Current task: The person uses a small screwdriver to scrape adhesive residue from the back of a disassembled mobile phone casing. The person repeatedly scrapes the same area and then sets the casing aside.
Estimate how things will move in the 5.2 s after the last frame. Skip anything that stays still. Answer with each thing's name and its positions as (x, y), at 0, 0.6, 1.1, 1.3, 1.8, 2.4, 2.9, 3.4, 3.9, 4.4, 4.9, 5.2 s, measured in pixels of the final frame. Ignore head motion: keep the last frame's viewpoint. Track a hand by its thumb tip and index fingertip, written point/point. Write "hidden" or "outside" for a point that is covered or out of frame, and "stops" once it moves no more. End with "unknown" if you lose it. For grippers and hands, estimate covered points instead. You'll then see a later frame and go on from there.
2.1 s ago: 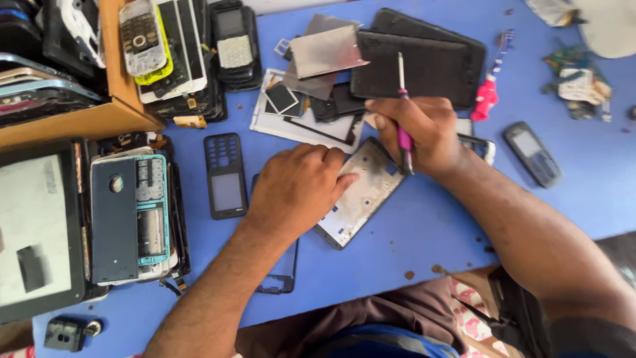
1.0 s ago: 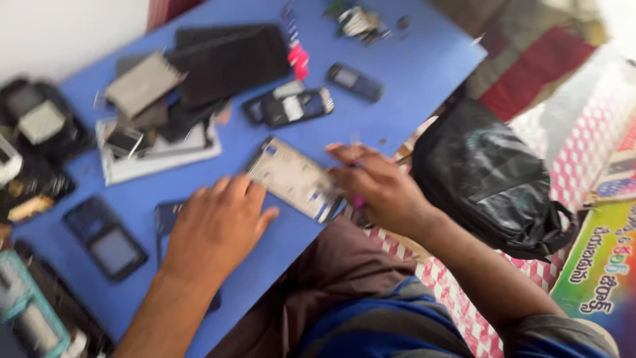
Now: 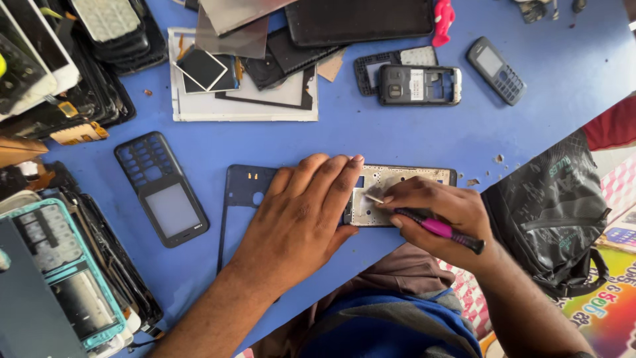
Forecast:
pink and black screwdriver: (425, 223) (437, 209) (432, 222) (435, 225) (438, 224) (432, 229) (429, 230) (433, 221) (428, 217) stops
phone casing with silver metal plate: (397, 196) (377, 184) (379, 184) (383, 184) (384, 194) (375, 187) (378, 186) (376, 186) (376, 182) (375, 178) (373, 179) (371, 182)
left hand: (356, 234)/(357, 159) (353, 231)/(346, 167) (354, 234)/(350, 167) (356, 233)/(353, 168) (357, 239)/(351, 176) (354, 231)/(347, 170) (357, 229)/(349, 168) (357, 228)/(350, 168) (358, 224)/(348, 164) (357, 219)/(346, 161) (353, 222)/(345, 162) (351, 224)/(345, 164)
right hand: (395, 222)/(391, 205) (398, 204)/(401, 201) (398, 218)/(396, 217) (402, 222)/(398, 218) (399, 220)/(399, 215) (397, 217)/(394, 219) (396, 216)/(392, 218) (398, 223)/(400, 210) (389, 215)/(395, 211) (389, 215)/(393, 212) (390, 210)/(393, 208) (387, 207)/(393, 202)

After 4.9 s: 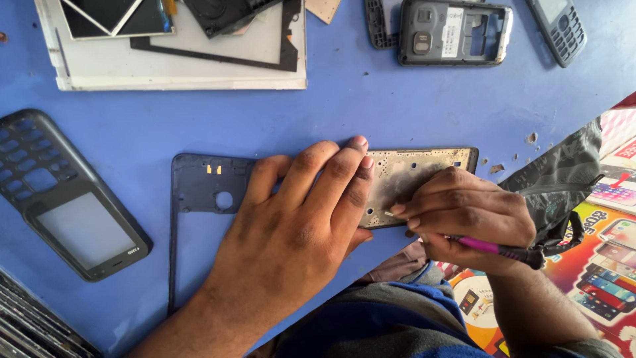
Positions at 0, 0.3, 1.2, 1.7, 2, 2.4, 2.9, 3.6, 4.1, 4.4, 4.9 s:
pink and black screwdriver: (463, 240) (462, 238) (458, 249) (465, 242) (463, 249) (461, 248) (459, 251) (484, 234) (492, 210) (493, 216) (488, 230)
phone casing with silver metal plate: (399, 189) (396, 193) (393, 198) (394, 199) (396, 199) (396, 201) (394, 201) (399, 210) (406, 208) (403, 198) (404, 199)
left hand: (366, 241)/(361, 162) (363, 243)/(362, 167) (363, 249)/(358, 175) (365, 250)/(356, 173) (365, 250)/(356, 173) (364, 253)/(358, 174) (361, 253)/(359, 174) (372, 256)/(370, 179) (368, 255)/(371, 181) (363, 246)/(369, 174) (365, 247)/(366, 172)
right hand: (410, 221)/(417, 222) (407, 216)/(419, 214) (405, 229)/(413, 235) (408, 216)/(420, 222) (408, 231)/(417, 235) (406, 227)/(417, 235) (404, 234)/(415, 239) (460, 257)/(427, 191) (477, 206)/(446, 178) (472, 213)/(448, 187) (521, 241)/(440, 205)

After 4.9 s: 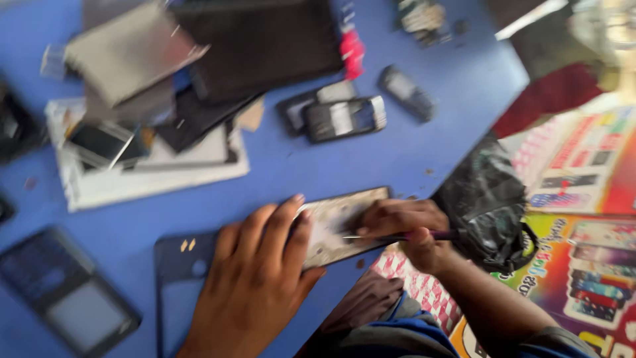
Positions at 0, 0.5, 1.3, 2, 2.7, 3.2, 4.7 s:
pink and black screwdriver: (402, 236) (388, 240) (392, 243) (391, 246) (392, 239) stops
right hand: (419, 237)/(369, 228) (359, 248)/(359, 239) (359, 244)/(361, 242) (360, 245)/(358, 244) (358, 241)/(361, 239) (358, 239)/(359, 237) (357, 234)/(357, 235)

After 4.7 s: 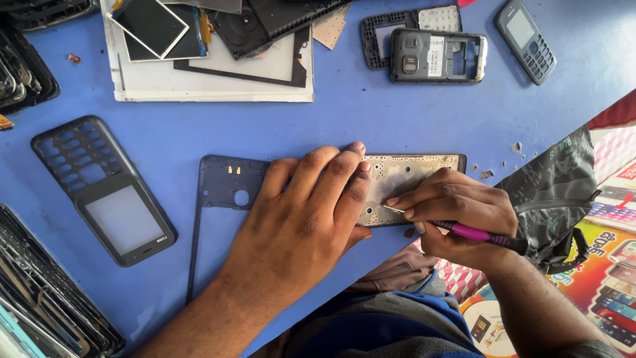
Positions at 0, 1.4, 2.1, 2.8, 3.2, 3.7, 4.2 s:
pink and black screwdriver: (454, 228) (449, 235) (454, 227) (449, 239) (451, 237) (446, 240) (449, 236)
right hand: (411, 211)/(414, 212) (403, 219)/(413, 226) (407, 208)/(415, 213) (405, 225)/(409, 230) (405, 221)/(412, 225) (407, 228)/(412, 233) (408, 218)/(411, 218)

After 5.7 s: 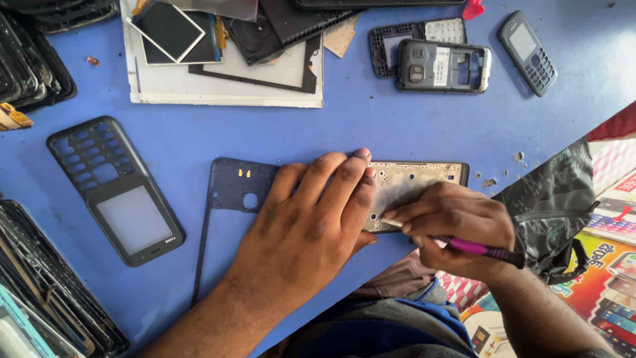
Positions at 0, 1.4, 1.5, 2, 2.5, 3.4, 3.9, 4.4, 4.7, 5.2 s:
right hand: (409, 228)/(414, 229) (409, 223)/(414, 222) (410, 223)/(414, 223) (407, 223)/(408, 224) (410, 219)/(415, 219) (407, 221)/(411, 219) (408, 219)/(412, 218) (407, 221)/(413, 220) (408, 223)/(411, 225) (412, 215)/(416, 215)

